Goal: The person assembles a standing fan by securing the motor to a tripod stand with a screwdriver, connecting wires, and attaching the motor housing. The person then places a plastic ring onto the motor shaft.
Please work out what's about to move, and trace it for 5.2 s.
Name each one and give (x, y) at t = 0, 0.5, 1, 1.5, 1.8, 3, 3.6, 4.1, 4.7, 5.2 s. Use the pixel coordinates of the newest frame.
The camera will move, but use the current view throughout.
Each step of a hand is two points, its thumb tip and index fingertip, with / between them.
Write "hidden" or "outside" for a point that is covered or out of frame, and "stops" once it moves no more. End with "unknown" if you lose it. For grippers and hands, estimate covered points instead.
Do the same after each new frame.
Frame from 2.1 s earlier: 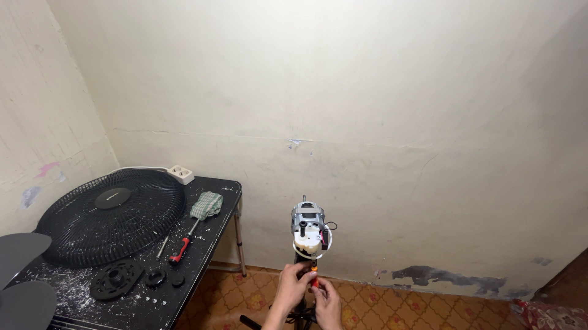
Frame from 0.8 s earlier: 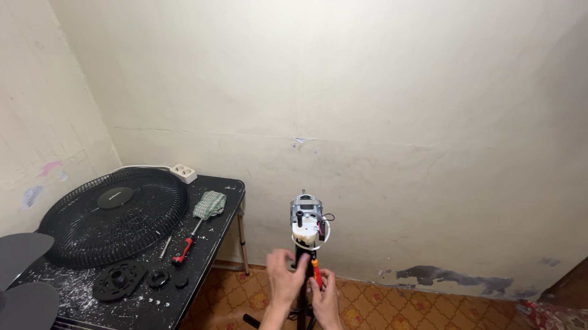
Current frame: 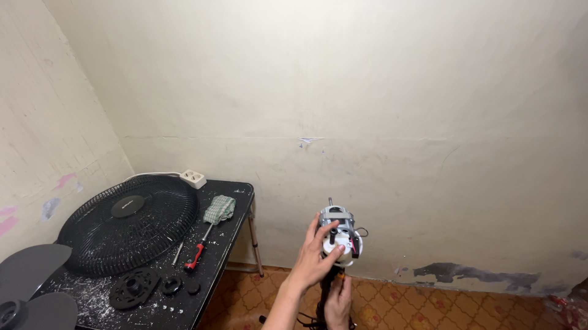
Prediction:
small orange-red screwdriver: (341, 278) (349, 299) (344, 300) (344, 298) (331, 292) (338, 285) (339, 294) (344, 297) (340, 290) (368, 286)
fan motor on black tripod stand: (339, 235) (340, 248) (338, 252) (331, 243) (331, 243) (332, 240) (334, 250) (336, 252) (335, 254) (333, 249)
left hand: (342, 249)/(336, 222) (346, 266)/(337, 236) (338, 280)/(316, 251) (342, 289)/(343, 286) (331, 276)/(331, 274) (335, 269)/(337, 261) (337, 277)/(340, 268) (336, 279)/(339, 270) (338, 284)/(339, 274) (342, 291)/(309, 257)
right hand: (339, 277)/(336, 269) (344, 289)/(350, 285) (338, 295)/(347, 277) (336, 296)/(345, 277) (323, 293)/(338, 284) (330, 284)/(334, 272) (329, 283)/(325, 291) (337, 286)/(339, 281) (334, 280)/(330, 294) (351, 282)/(355, 273)

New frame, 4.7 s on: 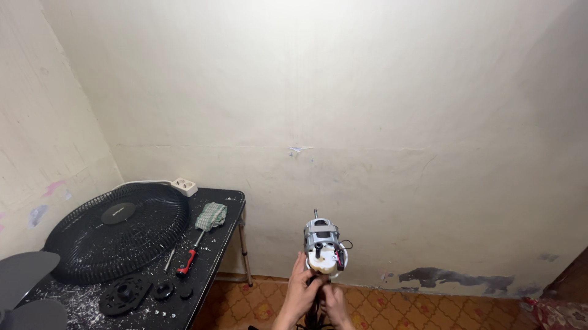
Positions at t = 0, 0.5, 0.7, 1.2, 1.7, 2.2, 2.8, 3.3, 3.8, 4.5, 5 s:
small orange-red screwdriver: (328, 284) (354, 279) (352, 272) (342, 307) outside outside outside outside outside stops
fan motor on black tripod stand: (322, 247) (321, 243) (320, 245) (323, 248) (323, 248) (323, 248) (325, 247) (327, 245) (332, 240) (323, 242) (344, 243)
left hand: (325, 279)/(326, 269) (329, 285)/(298, 254) (332, 292)/(303, 256) (335, 320)/(326, 299) outside/(217, 327) outside outside outside (215, 320)/(208, 309) (345, 299)/(332, 268) (347, 281)/(333, 258)
right hand: (322, 277)/(319, 291) (339, 277)/(342, 269) (340, 275)/(342, 265) (338, 301)/(342, 302) outside/(341, 314) (355, 306)/(365, 288) (309, 269)/(337, 254) (314, 272)/(329, 261) (319, 268)/(330, 257) (334, 282)/(335, 252) (332, 272)/(337, 259)

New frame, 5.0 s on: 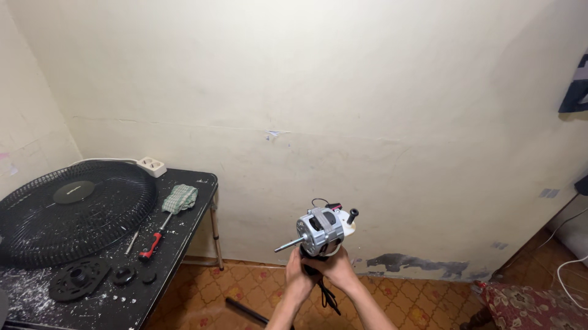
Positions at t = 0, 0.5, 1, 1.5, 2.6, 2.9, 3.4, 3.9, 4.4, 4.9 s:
fan motor on black tripod stand: (322, 235) (317, 237) (321, 234) (337, 233) (325, 246) (325, 246) (325, 246) (325, 246) (325, 246) (321, 232)
black cylindrical motor housing: outside outside outside outside outside outside (69, 296) (255, 305) (343, 295) (394, 264)
left hand: (322, 270)/(308, 247) (316, 275)/(309, 250) (319, 279)/(312, 255) (286, 281)/(286, 271) outside outside outside (200, 308)/(215, 289) (294, 282)/(291, 272) (325, 274)/(294, 228)
right hand: (307, 262)/(312, 249) (302, 267)/(311, 249) (307, 263)/(312, 249) (322, 271)/(335, 255) (209, 318)/(205, 315) (201, 318)/(196, 316) (217, 311)/(213, 303) outside/(268, 266) (372, 328)/(358, 267) (411, 290)/(407, 259)

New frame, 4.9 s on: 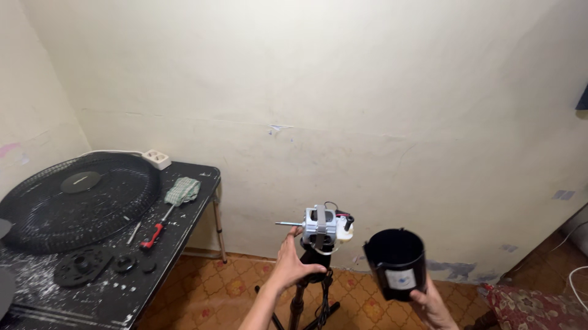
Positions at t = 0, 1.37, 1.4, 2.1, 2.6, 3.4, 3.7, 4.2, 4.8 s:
black cylindrical motor housing: (397, 263) (369, 255) (370, 255) (363, 242) (364, 236) (357, 240) (351, 235) (351, 235) (345, 236)
left hand: (325, 271)/(295, 224) (326, 264)/(328, 249) (326, 264)/(328, 250) (317, 270)/(304, 214) (319, 253)/(303, 215) (318, 262)/(305, 214) (310, 239)/(307, 212) (308, 229)/(313, 212) (294, 217)/(304, 202)
right hand: (412, 289)/(410, 258) (375, 282)/(385, 238) (375, 282)/(385, 238) (371, 268)/(372, 220) (372, 264)/(369, 213) (368, 263)/(361, 215) (362, 257)/(358, 205) (357, 257)/(359, 211) (363, 231)/(357, 211)

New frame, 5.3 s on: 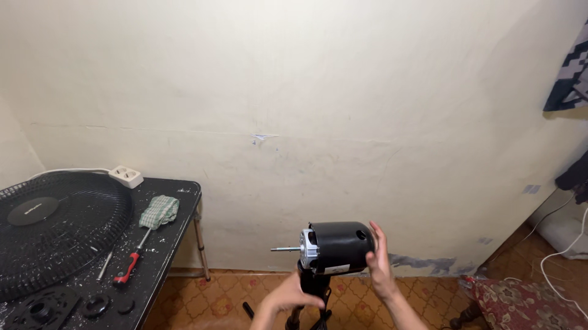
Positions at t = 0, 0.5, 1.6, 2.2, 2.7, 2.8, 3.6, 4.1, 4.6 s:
fan motor on black tripod stand: (310, 251) (323, 251) (328, 257) (321, 249) (318, 245) (318, 247) (315, 249) (317, 253) (316, 258)
black cylindrical motor housing: (342, 248) (348, 234) (308, 235) (294, 223) (287, 219) (288, 222) (293, 225) (290, 229) (293, 231)
left hand: (323, 300)/(307, 249) (327, 284)/(314, 263) (300, 229)/(285, 224) (290, 217)/(269, 210) (274, 209)/(276, 213) (272, 211)/(283, 215) (282, 214)/(270, 218) (261, 222)/(284, 218) (265, 220)/(285, 220)
right hand: (369, 254)/(374, 224) (313, 289)/(333, 266) (303, 281)/(306, 263) (301, 278)/(302, 265) (302, 278)/(306, 262) (301, 279)/(305, 263) (297, 280)/(297, 267) (294, 285)/(299, 268) (292, 287)/(295, 273)

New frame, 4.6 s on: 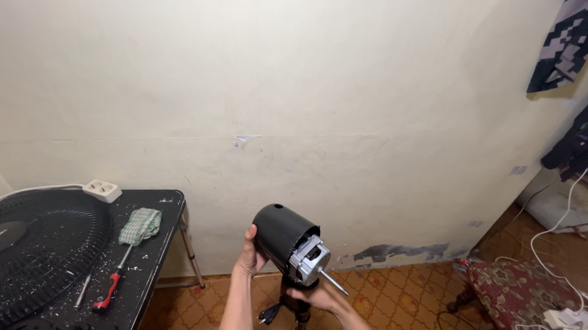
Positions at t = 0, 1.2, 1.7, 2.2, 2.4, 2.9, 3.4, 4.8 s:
fan motor on black tripod stand: (310, 260) (311, 254) (314, 255) (302, 251) (301, 249) (320, 240) (334, 240) (357, 242)
black cylindrical motor housing: (284, 235) (295, 243) (295, 242) (299, 227) (300, 226) (318, 218) (329, 218) (349, 220)
left hand: (252, 227)/(275, 224) (260, 240)/(275, 230) (319, 310)/(279, 278) (304, 293)/(289, 259) (300, 295)/(289, 269) (253, 311)/(253, 293) (229, 323)/(230, 309) outside
right hand: (286, 294)/(289, 278) (281, 283)/(286, 265) (293, 287)/(291, 265) (292, 268)/(299, 259) (294, 265)/(300, 261) (310, 262)/(310, 250) (324, 261)/(323, 246) (322, 257)/(333, 250)

